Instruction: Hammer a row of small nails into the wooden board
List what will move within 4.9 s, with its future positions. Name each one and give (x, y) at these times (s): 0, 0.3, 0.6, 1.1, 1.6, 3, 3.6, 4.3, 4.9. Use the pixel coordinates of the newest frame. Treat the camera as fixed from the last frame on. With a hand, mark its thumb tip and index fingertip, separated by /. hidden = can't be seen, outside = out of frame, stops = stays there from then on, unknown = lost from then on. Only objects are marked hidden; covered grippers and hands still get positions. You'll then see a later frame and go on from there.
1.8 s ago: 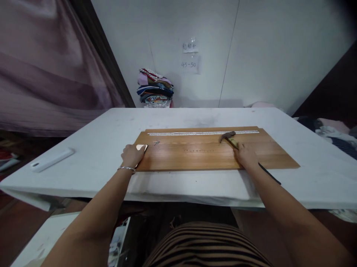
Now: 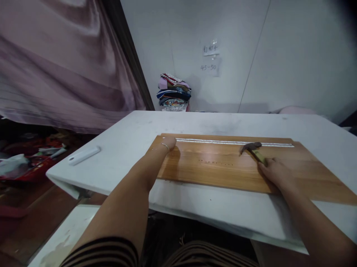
claw hammer with yellow and black handle: (271, 168) (272, 168) (270, 168) (261, 179) (238, 191) (228, 193) (224, 191) stops
right hand: (260, 162)/(263, 165) (260, 162)/(264, 164) (261, 162)/(264, 164) (254, 158)/(254, 156) (226, 169)/(231, 168) (211, 172)/(211, 166) (205, 169)/(204, 161) (205, 169)/(202, 158) (204, 168)/(202, 157)

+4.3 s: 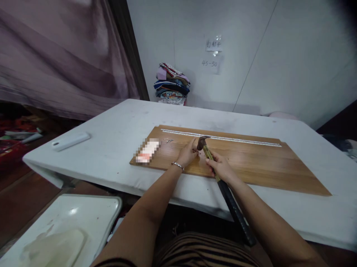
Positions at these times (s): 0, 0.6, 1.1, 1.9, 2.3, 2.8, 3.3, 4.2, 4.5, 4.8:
left hand: (197, 154)/(195, 138) (197, 154)/(196, 138) (197, 154)/(197, 138) (196, 154)/(197, 138) (197, 154)/(196, 138) (196, 154)/(197, 139) (187, 153)/(190, 141) (186, 153)/(188, 155) stops

